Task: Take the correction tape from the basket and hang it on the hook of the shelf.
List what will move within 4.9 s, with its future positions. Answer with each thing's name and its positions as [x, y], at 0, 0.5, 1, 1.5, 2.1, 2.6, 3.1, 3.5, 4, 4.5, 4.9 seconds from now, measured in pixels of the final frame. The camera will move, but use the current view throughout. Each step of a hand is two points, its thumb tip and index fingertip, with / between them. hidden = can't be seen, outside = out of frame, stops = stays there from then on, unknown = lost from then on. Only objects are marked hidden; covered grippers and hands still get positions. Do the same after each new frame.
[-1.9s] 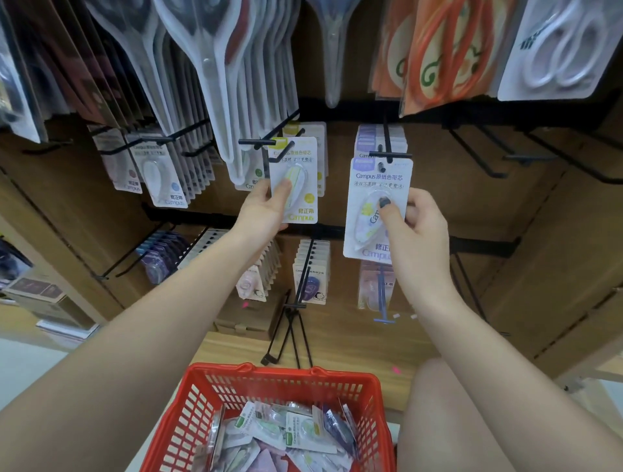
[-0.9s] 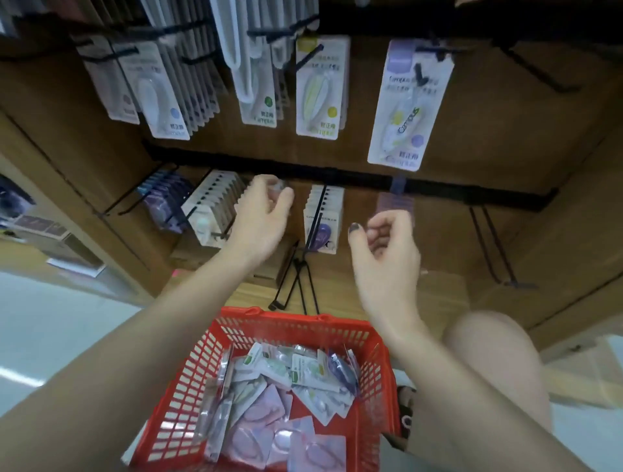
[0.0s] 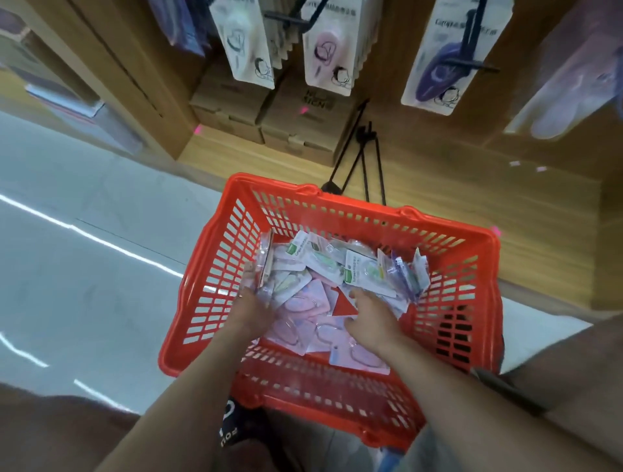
white cartoon correction tape pack: [264, 261] [265, 255] [269, 248] [268, 256] [281, 249] [311, 204] [304, 197] [311, 191] [280, 175] [199, 154] [214, 113]
green Campus correction tape pack: hidden hidden hidden hidden [345, 232] [381, 188] [379, 192] [373, 198] [365, 157] [372, 114] [311, 152]
green Campus correction tape pack: hidden hidden hidden hidden [348, 278] [343, 256] [360, 289] [358, 303] [376, 268] [390, 224] [364, 246]
left hand: [272, 300]/[252, 271] [274, 277]/[257, 253] [273, 271]/[259, 246] [266, 280]/[254, 256] [254, 265]/[258, 252] [300, 238]/[318, 223] [295, 218]/[320, 196] [361, 191]/[350, 156] [297, 174]/[288, 144] [200, 145]/[166, 110] [268, 108]/[257, 125]
right hand: [349, 319]/[351, 297] [342, 292]/[345, 254] [319, 276]/[327, 236] [342, 273]/[327, 244] [355, 254]/[358, 238] [376, 223]/[367, 187] [387, 235]/[354, 193] [388, 248]/[346, 213] [380, 203]/[340, 170] [384, 157]/[347, 120] [346, 182]/[314, 112]

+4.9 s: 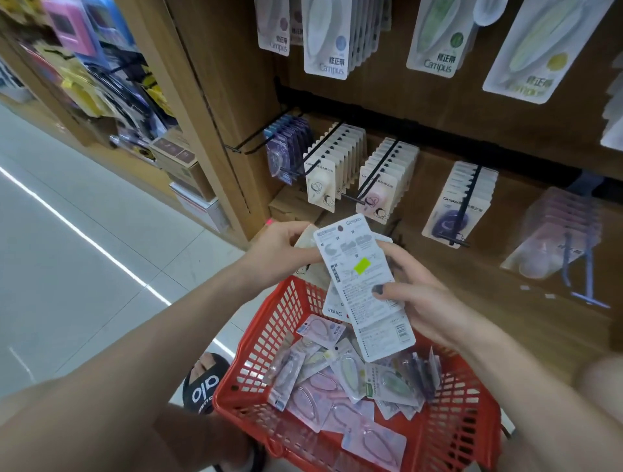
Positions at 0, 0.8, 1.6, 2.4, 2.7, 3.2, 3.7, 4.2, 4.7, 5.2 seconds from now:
white cartoon correction tape pack: [308, 243] [316, 245] [296, 209] [302, 231] [296, 254] [290, 221] [298, 206] [317, 189] [320, 181] [320, 181]
green Campus correction tape pack: [357, 271] [358, 267] [357, 266] [362, 252] [370, 247] [373, 253] [369, 258] [368, 257] [361, 260] [350, 237]
green Campus correction tape pack: [384, 336] [366, 335] [371, 325] [369, 315] [376, 310] [380, 315] [377, 319] [375, 316] [382, 326] [361, 307]
left hand: [338, 247]/[328, 250] [340, 257]/[344, 245] [301, 205]/[293, 181] [300, 223]/[293, 215] [297, 254]/[294, 226] [291, 231]/[286, 219] [300, 208]/[295, 198] [313, 194]/[302, 184] [328, 204]/[354, 247] [361, 241]/[351, 218]
right hand: [376, 293]/[362, 248] [366, 295]/[357, 250] [365, 288]/[358, 252] [366, 277]/[348, 243] [372, 271]/[352, 241] [379, 277]/[362, 245] [375, 280]/[361, 249] [375, 277]/[360, 249] [373, 283]/[368, 239] [364, 262]/[384, 217]

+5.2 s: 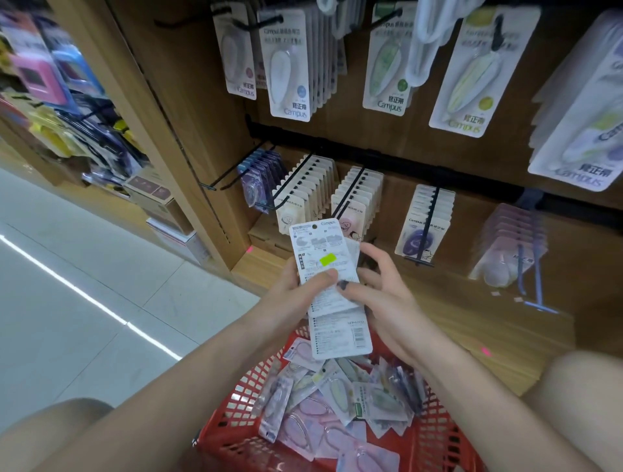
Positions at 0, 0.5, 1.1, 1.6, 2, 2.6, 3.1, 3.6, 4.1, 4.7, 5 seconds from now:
green Campus correction tape pack: [324, 266] [317, 263] [349, 251] [377, 250] [387, 234] [402, 218] [388, 210] [355, 143] [347, 95] [360, 85] [383, 68]
green Campus correction tape pack: [340, 333] [333, 335] [344, 319] [363, 320] [366, 312] [370, 298] [345, 261] [312, 217] [307, 213] [305, 221] [315, 224]
pink and yellow correction tape pack: hidden hidden [320, 271] [335, 277] [339, 258] [351, 245] [312, 217] [278, 169] [269, 168] [275, 171] [284, 176]
left hand: [334, 270]/[324, 247] [336, 267]/[311, 259] [330, 271]/[317, 268] [356, 293]/[331, 275] [359, 277]/[334, 255] [370, 271]/[341, 239] [337, 234]/[309, 210] [303, 186]/[272, 166] [294, 186]/[265, 167] [296, 190]/[269, 171] [307, 193]/[277, 173]
right hand: [339, 288]/[354, 244] [326, 291]/[325, 259] [333, 284]/[327, 267] [362, 269]/[353, 262] [374, 254]/[363, 246] [397, 245]/[379, 236] [391, 223]/[375, 212] [351, 164]/[355, 142] [339, 121]/[347, 91] [352, 100]/[360, 85] [375, 80]/[385, 74]

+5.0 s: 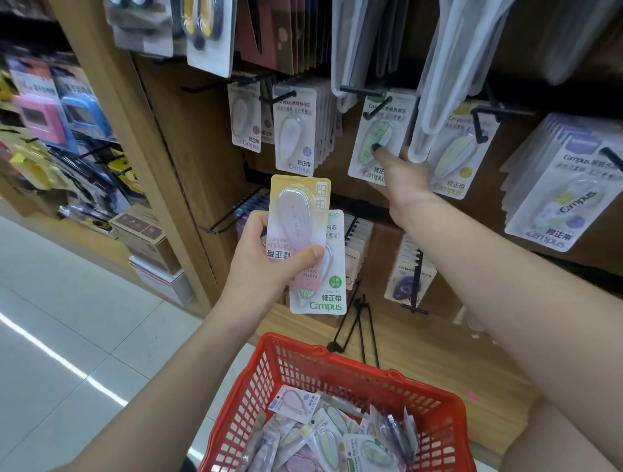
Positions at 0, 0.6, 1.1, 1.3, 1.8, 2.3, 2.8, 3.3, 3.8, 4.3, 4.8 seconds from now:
green Campus correction tape pack: [324, 274] [329, 313] [323, 341] [323, 332] [329, 295] [323, 307] [338, 324] [326, 287] [335, 230] [363, 169] [349, 174]
pink and yellow correction tape pack: [297, 230] [316, 247] [346, 301] [352, 305] [376, 299] [411, 298] [379, 305] [393, 306] [444, 342] [472, 367] [483, 357]
left hand: [319, 246]/[289, 226] [336, 272]/[312, 245] [334, 314]/[327, 285] [338, 332]/[323, 290] [331, 325]/[323, 291] [310, 273]/[321, 281] [315, 284]/[319, 288] [307, 289]/[299, 271] [325, 265]/[325, 243] [364, 214]/[356, 186] [353, 216]/[343, 192]
right hand: [373, 148]/[383, 144] [323, 265]/[318, 255] [346, 294]/[341, 283] [356, 301]/[351, 287] [379, 307]/[370, 287] [417, 296]/[441, 255] [396, 311]/[415, 297] [401, 324]/[418, 312] [446, 371]/[448, 352] [468, 385]/[472, 377] [480, 375]/[483, 359]

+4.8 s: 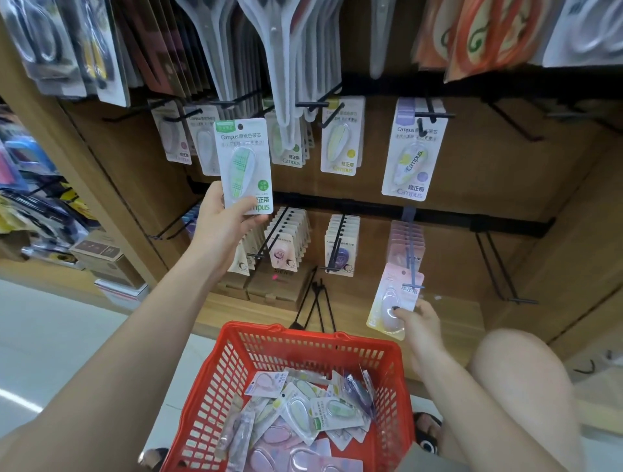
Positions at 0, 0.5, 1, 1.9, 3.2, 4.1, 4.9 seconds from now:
green Campus correction tape pack: [244, 166] [251, 165] [249, 165] [242, 159] [282, 145] hidden hidden
pink and yellow correction tape pack: [395, 300] [401, 304] [400, 305] [401, 299] [404, 270] stops
left hand: [254, 199]/[245, 181] [254, 198]/[248, 180] [259, 188]/[248, 176] [253, 175]/[242, 173] [291, 155]/[257, 156] [280, 454]/[271, 420] [285, 392]/[270, 405]
right hand: [393, 314]/[396, 302] [401, 316]/[403, 302] [400, 317]/[402, 299] [402, 308]/[403, 292] [402, 289]/[428, 283] [345, 451]/[341, 433] [343, 436]/[329, 392]

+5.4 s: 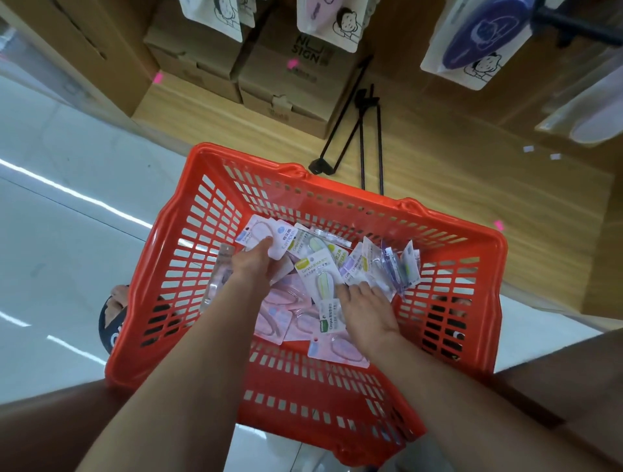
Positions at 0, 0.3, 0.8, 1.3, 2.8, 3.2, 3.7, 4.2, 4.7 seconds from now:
pink cartoon correction tape pack: hidden hidden hidden hidden [251, 223] [251, 203] [277, 92] [287, 68] [312, 7]
blue Campus correction tape pack: [266, 236] [258, 249] [256, 254] [253, 258] [308, 245] [336, 238] [348, 207] [363, 185] [370, 181]
bunch of green and yellow correction tape packs: [328, 297] [327, 288] [319, 282] [318, 284] [384, 244] [404, 238] [417, 208] [433, 191] [445, 190]
left hand: [273, 239]/[271, 248] [260, 258]/[250, 250] [248, 298]/[228, 264] [247, 279]/[229, 278] [249, 229]/[236, 205] [245, 209]/[208, 177] [268, 102]/[260, 79] [272, 87]/[271, 57] [303, 9]/[291, 6]
right hand: [343, 327]/[343, 283] [341, 310]/[341, 289] [322, 304]/[327, 279] [319, 305]/[320, 298] [385, 228]/[352, 208] [400, 213]/[373, 193] [418, 184]/[396, 160] [434, 167]/[412, 139] [443, 163]/[441, 141]

